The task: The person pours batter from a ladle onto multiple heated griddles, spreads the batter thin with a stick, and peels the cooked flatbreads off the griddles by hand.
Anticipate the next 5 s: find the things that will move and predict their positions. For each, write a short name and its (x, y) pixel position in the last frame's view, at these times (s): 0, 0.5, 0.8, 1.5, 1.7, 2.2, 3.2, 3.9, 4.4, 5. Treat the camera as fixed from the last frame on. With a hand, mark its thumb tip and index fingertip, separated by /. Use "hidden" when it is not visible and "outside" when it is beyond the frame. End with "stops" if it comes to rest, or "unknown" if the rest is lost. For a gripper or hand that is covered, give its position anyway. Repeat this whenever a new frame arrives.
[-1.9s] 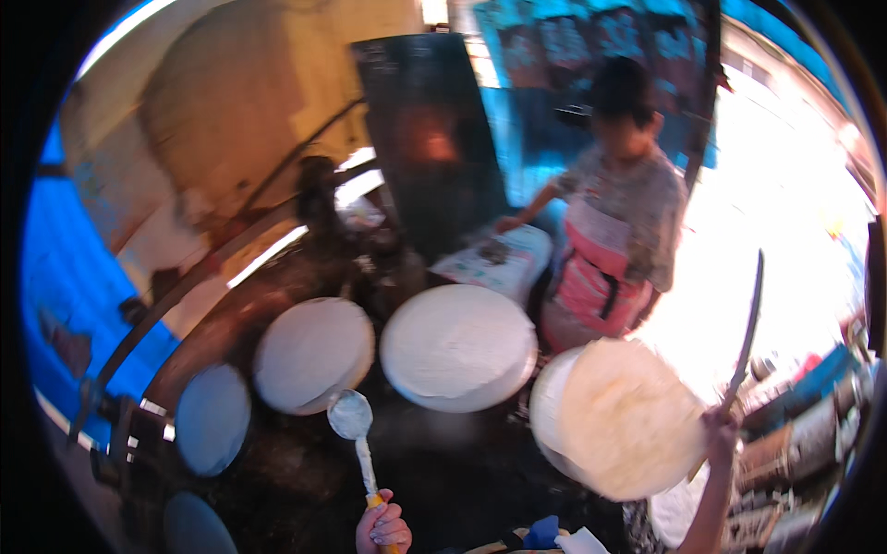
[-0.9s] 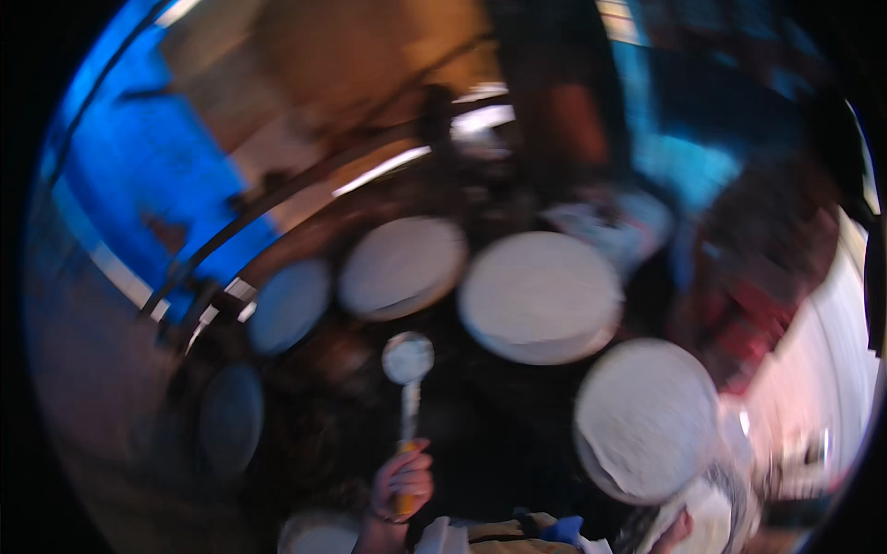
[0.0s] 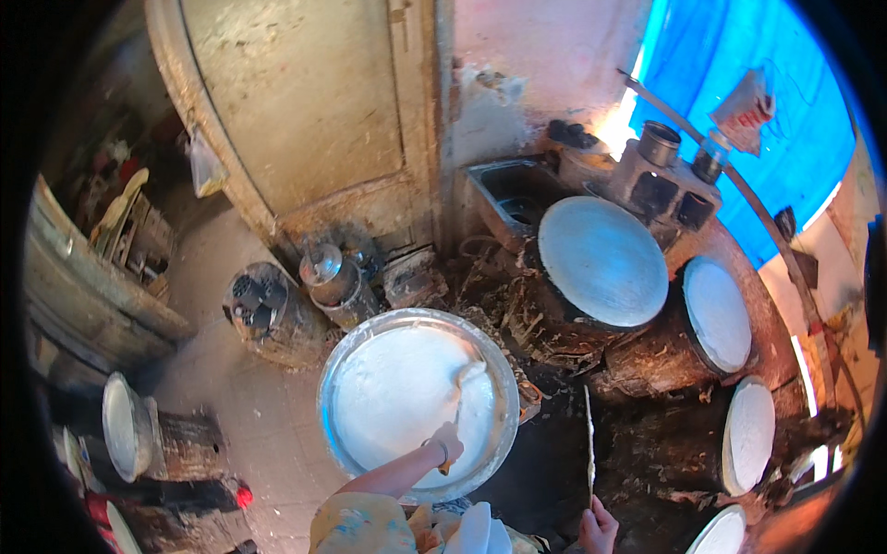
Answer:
metal ladle with yellow handle: (456, 406) (482, 417) (430, 354) (487, 322) (599, 273) (643, 268) (564, 232) (532, 270) (543, 272) (523, 272)
long flat wooden spreading stick: (590, 450) (517, 419) (493, 363) (521, 328) (600, 303) (648, 310) (618, 268) (628, 256) (611, 260) (605, 248)
left hand: (459, 446)/(453, 438) (487, 473)/(491, 465) (451, 474)/(448, 449) (475, 395)/(484, 385) (582, 342)/(583, 325) (628, 306)/(623, 289) (562, 281)/(555, 260) (540, 357)/(529, 333) (586, 326)/(569, 313) (572, 335)/(550, 319)
right hand: (588, 513)/(588, 498) (552, 480)/(547, 467) (551, 450)/(544, 426) (552, 400)/(552, 382) (600, 380)/(605, 363) (639, 341)/(639, 335) (619, 288)/(617, 289) (646, 285)/(644, 283) (658, 288)/(656, 289) (651, 273)/(649, 272)

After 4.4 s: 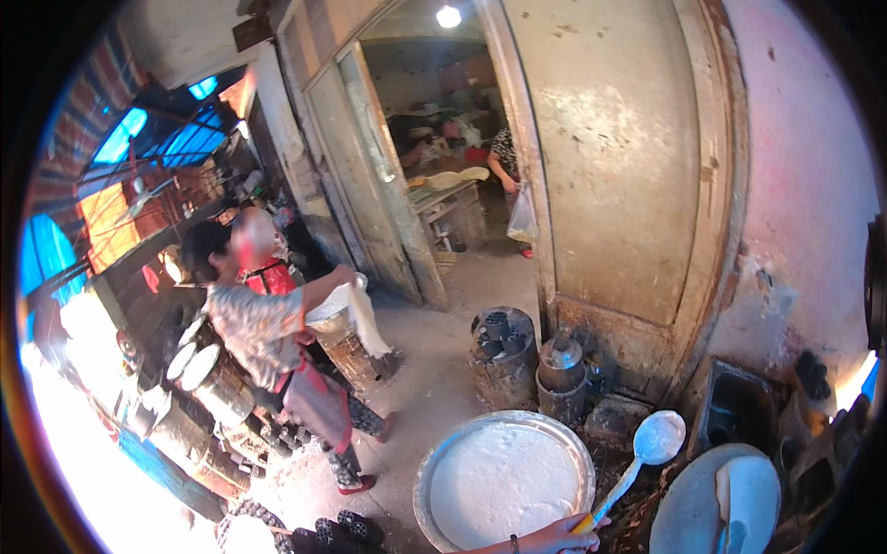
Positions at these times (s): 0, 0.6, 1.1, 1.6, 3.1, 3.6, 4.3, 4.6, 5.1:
metal ladle with yellow handle: (628, 478) (627, 468) (614, 470) (614, 473) hidden hidden (598, 465) (582, 481) (585, 494)
long flat wooden spreading stick: (726, 524) (735, 509) (707, 545) (704, 541) hidden hidden outside outside outside
left hand: (602, 537)/(614, 521) (600, 537)/(609, 516) (581, 528)/(589, 511) (581, 527)/(590, 508) (545, 509)/(567, 512) (576, 519)/(595, 526) (550, 500)/(570, 504) (540, 509)/(559, 509) (541, 524)/(559, 522)
right hand: outside outside outside outside (619, 521)/(625, 513) outside outside outside outside

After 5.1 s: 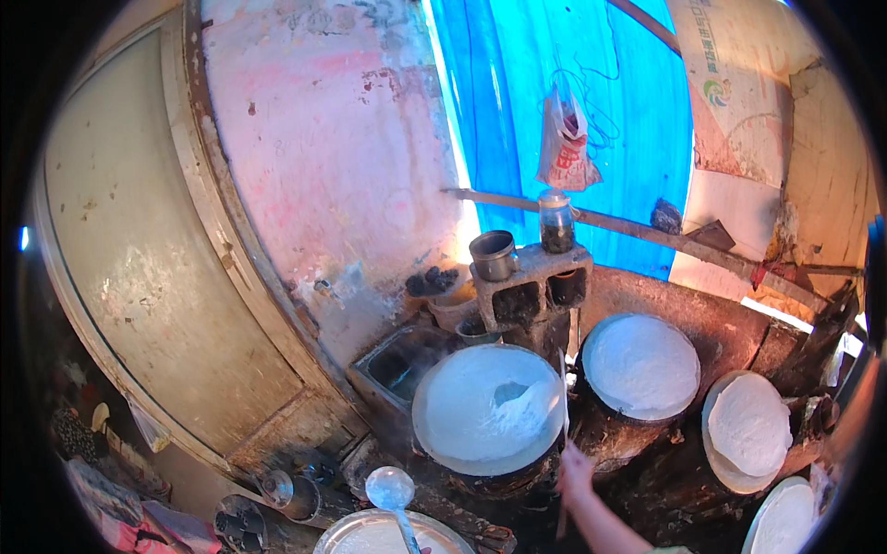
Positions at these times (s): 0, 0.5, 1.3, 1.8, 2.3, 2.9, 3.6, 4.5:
metal ladle with yellow handle: (403, 522) (428, 515) (510, 441) (483, 442) (447, 450) hidden hidden (751, 486)
long flat wooden spreading stick: (564, 429) (538, 452) (526, 453) (510, 455) (515, 441) (584, 454) (676, 461) (775, 525)
left hand: outside/(429, 548) outside/(445, 550) (540, 473)/(526, 469) (508, 477)/(506, 474) (457, 472)/(457, 470) (447, 500)/(446, 514) (589, 514)/(594, 514) (728, 514)/(735, 513)
right hand: (559, 450)/(559, 440) (540, 469)/(539, 467) (543, 488)/(538, 488) (526, 473)/(522, 475) (549, 452)/(537, 440) (540, 516)/(539, 508) (668, 538)/(666, 528) outside

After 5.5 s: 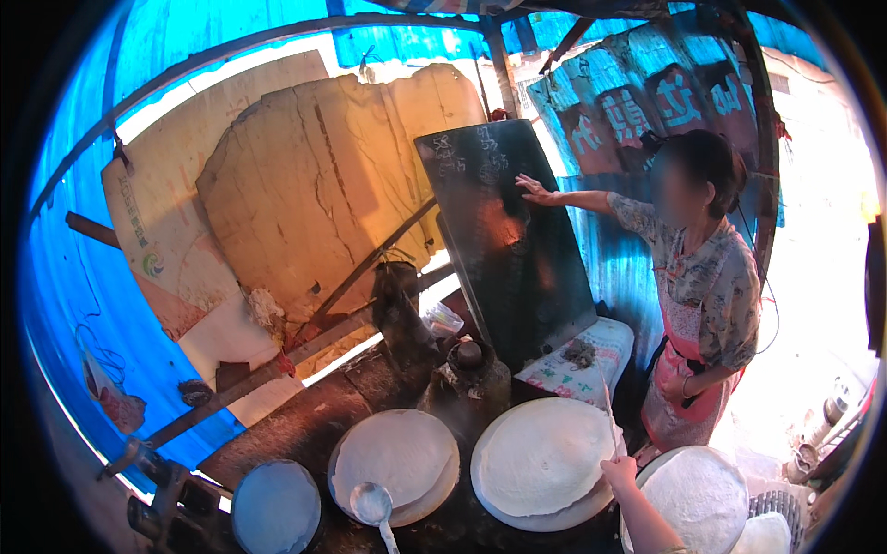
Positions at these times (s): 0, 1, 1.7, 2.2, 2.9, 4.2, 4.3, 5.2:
metal ladle with yellow handle: (385, 530) (402, 518) (597, 503) (582, 529) hidden hidden hidden (499, 531)
long flat wooden spreading stick: (613, 432) (742, 439) (770, 514) (764, 523) outside hidden hidden (541, 520)
thin round flatbread: (549, 457) (635, 517) hidden (763, 548) stops
left hand: outside outside outside/(585, 553) outside unknown
right hand: (602, 459)/(609, 460) (701, 502)/(705, 509) outside (743, 552)/outside outside unknown

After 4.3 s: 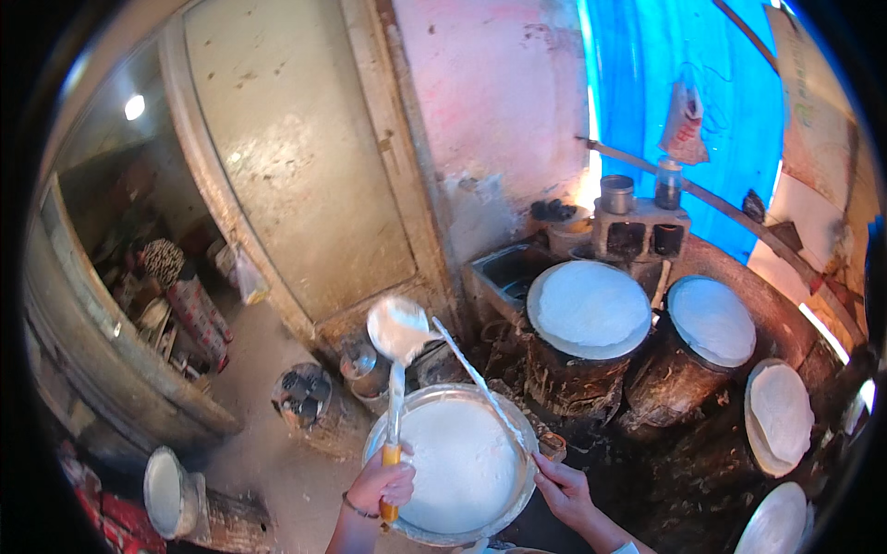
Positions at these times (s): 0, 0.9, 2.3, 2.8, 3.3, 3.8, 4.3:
metal ladle with yellow handle: (396, 388) (789, 513) (789, 490) (794, 480) (801, 408) (795, 434) (807, 433)
long flat wooden spreading stick: (485, 391) (756, 547) hidden outside outside (770, 550) (758, 549)
left hand: (406, 472)/(410, 456) (748, 539)/(748, 535) (760, 503)/(769, 494) (759, 491)/(765, 483) (767, 460)/(771, 454) (763, 468)/(768, 463) (771, 480)/(781, 466)
right hand: (539, 478)/(536, 455) outside outside outside outside outside outside

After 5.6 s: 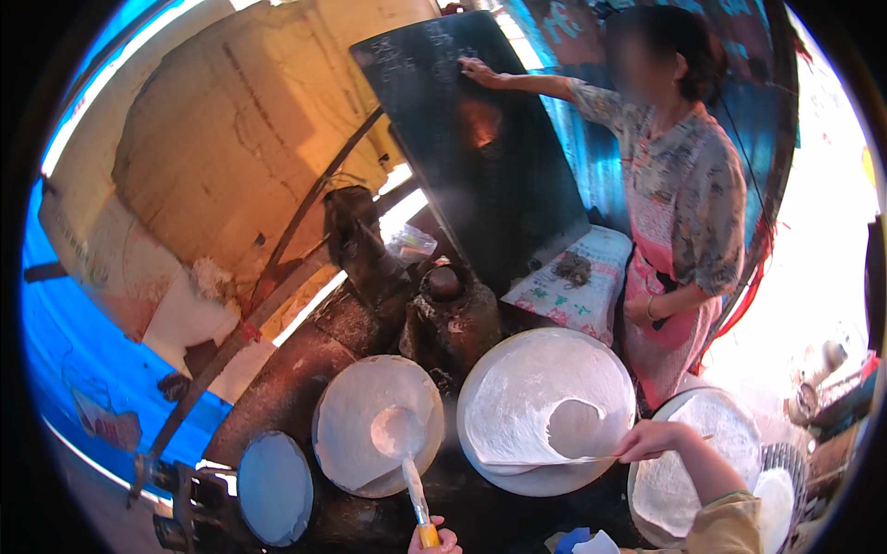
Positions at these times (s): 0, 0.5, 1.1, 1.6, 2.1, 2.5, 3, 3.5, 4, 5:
metal ladle with yellow handle: (412, 478) (405, 525) outside outside (430, 546) (457, 547) (455, 540) (545, 462) (511, 485) (442, 501)
long flat wooden spreading stick: (568, 461) (506, 451) (575, 494) (604, 477) (620, 435) (578, 438) (614, 436) (585, 458) (539, 463) (631, 421)
left hand: (448, 544)/(437, 518) outside outside outside outside outside outside (576, 507)/(561, 496) (542, 516)/(536, 521) (458, 553)/(467, 542)
right hand: (610, 460)/(604, 455) (559, 485)/(554, 474) (567, 516)/(564, 519) (603, 503)/(598, 504) (616, 452)/(613, 447) (575, 463)/(570, 460) (600, 458)/(596, 459) (584, 516)/(581, 510) (558, 496)/(554, 496) (629, 468)/(627, 462)

